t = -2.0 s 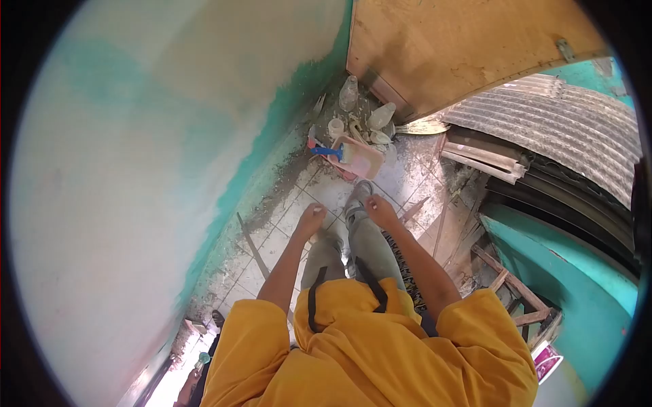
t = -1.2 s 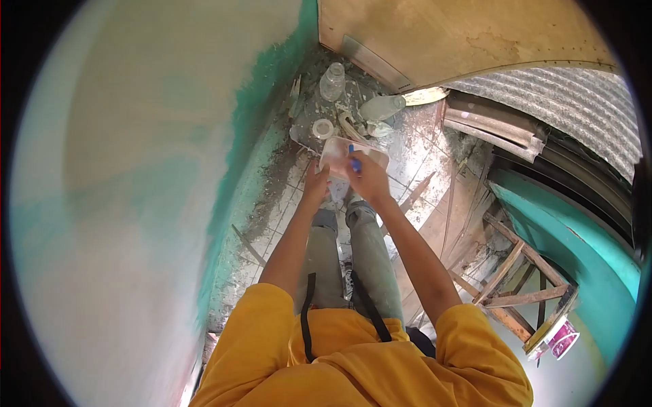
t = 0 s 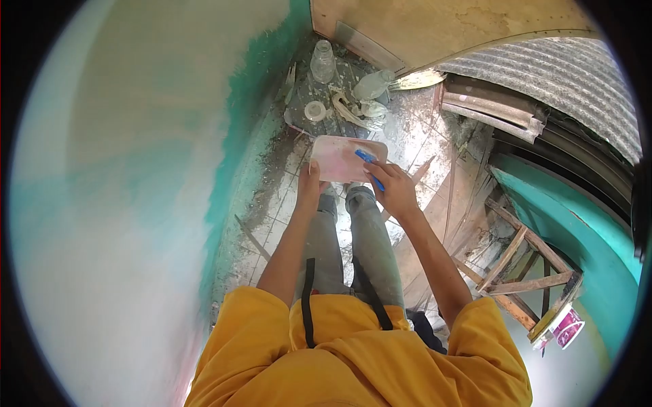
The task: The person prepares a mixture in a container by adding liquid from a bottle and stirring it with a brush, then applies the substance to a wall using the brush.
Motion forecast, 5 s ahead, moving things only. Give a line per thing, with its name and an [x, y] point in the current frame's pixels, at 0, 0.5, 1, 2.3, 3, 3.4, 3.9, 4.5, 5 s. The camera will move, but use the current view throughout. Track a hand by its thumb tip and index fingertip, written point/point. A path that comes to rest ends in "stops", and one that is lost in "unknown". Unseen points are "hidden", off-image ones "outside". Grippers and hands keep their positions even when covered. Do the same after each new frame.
pink plastic tray: [346, 159] [335, 180] [314, 188] [337, 156] [330, 149] [329, 149] [337, 145] stops
blue-handled paintbrush: [368, 162] [374, 192] [397, 213] [375, 158] [359, 149] [357, 149] [330, 141] [330, 140] [335, 139]
plastic bag of white paste: [346, 110] [346, 110] [346, 110] [346, 110] [346, 110] [362, 116] [404, 160] [394, 171] [393, 162]
left hand: [312, 161]/[319, 159] [276, 195]/[287, 179] [239, 221]/[259, 188] [310, 162]/[314, 160] [300, 160]/[305, 157] [302, 158]/[305, 156] [307, 153]/[310, 150] [313, 149]/[304, 151] [319, 142]/[311, 144]
right hand: [372, 175]/[369, 165] [386, 213]/[383, 203] [400, 227]/[403, 213] [367, 158]/[375, 140] [366, 132]/[365, 121] [375, 132]/[374, 127] [414, 162]/[408, 159] [394, 165]/[392, 170] [392, 158]/[390, 163]

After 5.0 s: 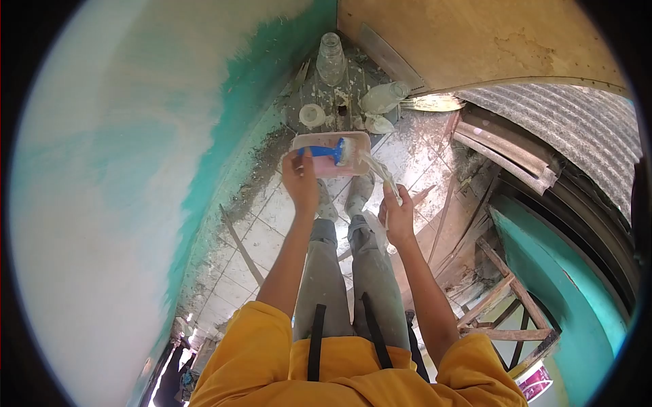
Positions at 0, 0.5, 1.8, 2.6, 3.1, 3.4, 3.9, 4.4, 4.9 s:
blue-handled paintbrush: [328, 152] [358, 150] [372, 144] stops
plastic bag of white paste: [388, 188] [410, 182] [416, 187] [318, 207] [303, 209] [306, 204] [301, 207] [312, 198] [317, 203]
left hand: [308, 152]/[299, 152] [361, 168]/[356, 158] [384, 168]/[370, 155] [324, 216]/[335, 215] [311, 225]/[315, 219] [316, 230]/[315, 224] [301, 206]/[319, 219] [310, 207]/[320, 221] [310, 199]/[321, 216]
right hand: [387, 186]/[384, 191] [410, 181]/[408, 192] [435, 196]/[413, 202] [335, 222]/[324, 208] [300, 219]/[299, 217] [305, 206]/[300, 219] [305, 222]/[300, 201] [307, 207]/[296, 216] [321, 199]/[304, 206]

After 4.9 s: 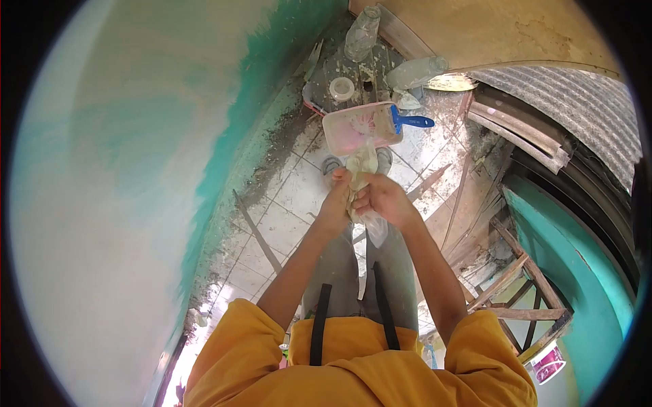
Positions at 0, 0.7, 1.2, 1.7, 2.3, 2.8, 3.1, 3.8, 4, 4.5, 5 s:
plastic bag of white paste: [363, 173] [359, 154] [358, 158] [353, 160] [357, 167] [356, 143] [355, 142] [374, 144] [373, 145] [366, 142] [364, 140]
left hand: [348, 172]/[361, 188] [357, 169]/[365, 190] [356, 165]/[362, 182] [354, 168]/[362, 182] [357, 172]/[364, 184] [368, 176]/[374, 190] [362, 172]/[375, 182] [366, 164]/[362, 155] [365, 166]/[362, 152] [365, 167]/[357, 157] [364, 163]/[359, 160]
right hand: [361, 171]/[342, 179] [348, 154]/[346, 168] [352, 143]/[349, 147] [344, 131]/[342, 148] [341, 132]/[346, 146] [347, 137]/[349, 158] [347, 135]/[353, 158] [358, 143]/[358, 150] [367, 141]/[361, 156] [359, 125]/[356, 138] [361, 123]/[356, 140]

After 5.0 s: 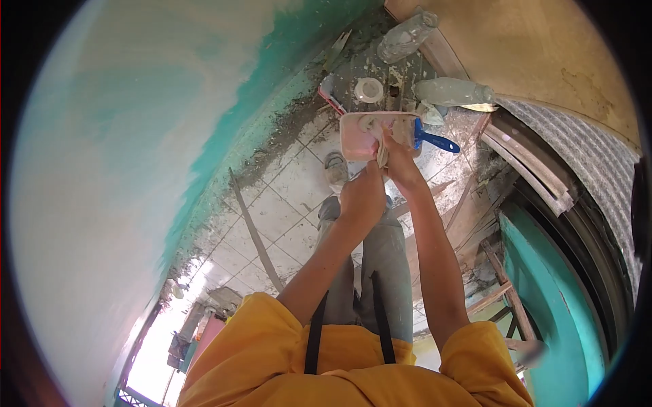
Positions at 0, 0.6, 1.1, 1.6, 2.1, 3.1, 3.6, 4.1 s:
plastic bag of white paste: [382, 151] [385, 157] [383, 156] [382, 154] [378, 149] [377, 148] [376, 142] [374, 140]
left hand: [378, 176]/[373, 171] [381, 188]/[376, 180] [381, 188]/[376, 182] [382, 184]/[376, 180] [384, 192]/[376, 174] [377, 166]/[378, 165] [367, 162]/[377, 170] [372, 170]/[371, 171]
right hand: [383, 131]/[373, 148] [388, 136]/[382, 145] [384, 129]/[379, 139] [388, 125]/[376, 137] [379, 142]/[378, 151] [389, 138]/[371, 149] [372, 151]/[361, 161] [368, 144]/[362, 155]

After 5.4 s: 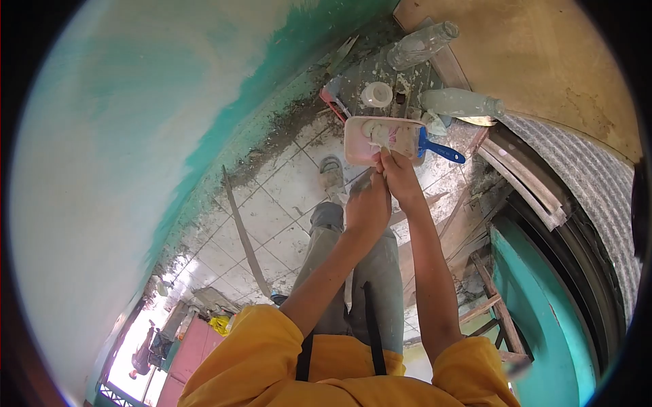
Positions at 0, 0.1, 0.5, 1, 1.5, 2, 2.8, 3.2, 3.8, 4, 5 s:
pink plastic tray: [385, 140] [385, 140] [385, 140] [385, 140] [385, 140] [385, 140] [385, 140] [385, 140] [385, 143] [365, 157] [310, 167]
blue-handled paintbrush: [430, 146] [430, 146] [430, 146] [430, 146] [430, 146] [430, 146] [430, 146] [430, 146] [429, 145] [409, 160] [291, 167]
plastic bag of white paste: [383, 146] [383, 147] [387, 160] [388, 162] [385, 166] [381, 143] [383, 146] [397, 166] [421, 208] [425, 206] [395, 112]
left hand: [384, 190]/[378, 184] [386, 191]/[379, 185] [388, 190]/[381, 189] [389, 190]/[383, 189] [390, 190]/[383, 188] [389, 192]/[379, 175] [387, 187]/[379, 177] [391, 193]/[382, 184] [344, 139]/[350, 134] [324, 157]/[329, 150] [261, 172]/[272, 159]
right hand: [382, 148]/[373, 161] [384, 150]/[376, 162] [387, 144]/[379, 157] [385, 138]/[378, 150] [387, 134]/[378, 146] [378, 142]/[373, 147] [375, 146]/[373, 156] [394, 171]/[383, 175] [424, 205]/[412, 200] [431, 203]/[420, 197] [399, 110]/[413, 109]

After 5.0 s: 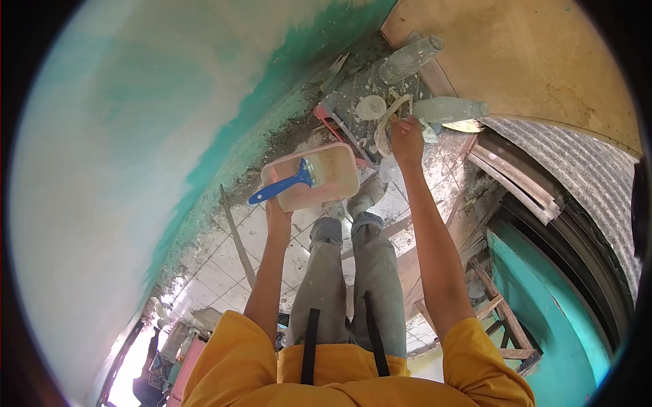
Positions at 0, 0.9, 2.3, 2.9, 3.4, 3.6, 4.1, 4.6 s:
pink plastic tray: [312, 178] [308, 163] [314, 293] [324, 264] [337, 302] [336, 319] [317, 371] [308, 312]
blue-handled paintbrush: [293, 179] [292, 165] [287, 212] [294, 190] [303, 217] [303, 232] [289, 269] [287, 242]
small white plastic bottle: [371, 108] [382, 107] [357, 376] [357, 387] [357, 392] [359, 393] [349, 392] [338, 386]
left hand: [266, 184]/[274, 172] [260, 173]/[267, 162] [179, 307]/[248, 258] [184, 293]/[249, 231] [194, 317]/[258, 250] [202, 329]/[263, 261] [199, 367]/[260, 291] [202, 321]/[248, 259]
right hand: [392, 120]/[404, 120] [371, 115]/[389, 93] outside outside outside outside outside outside

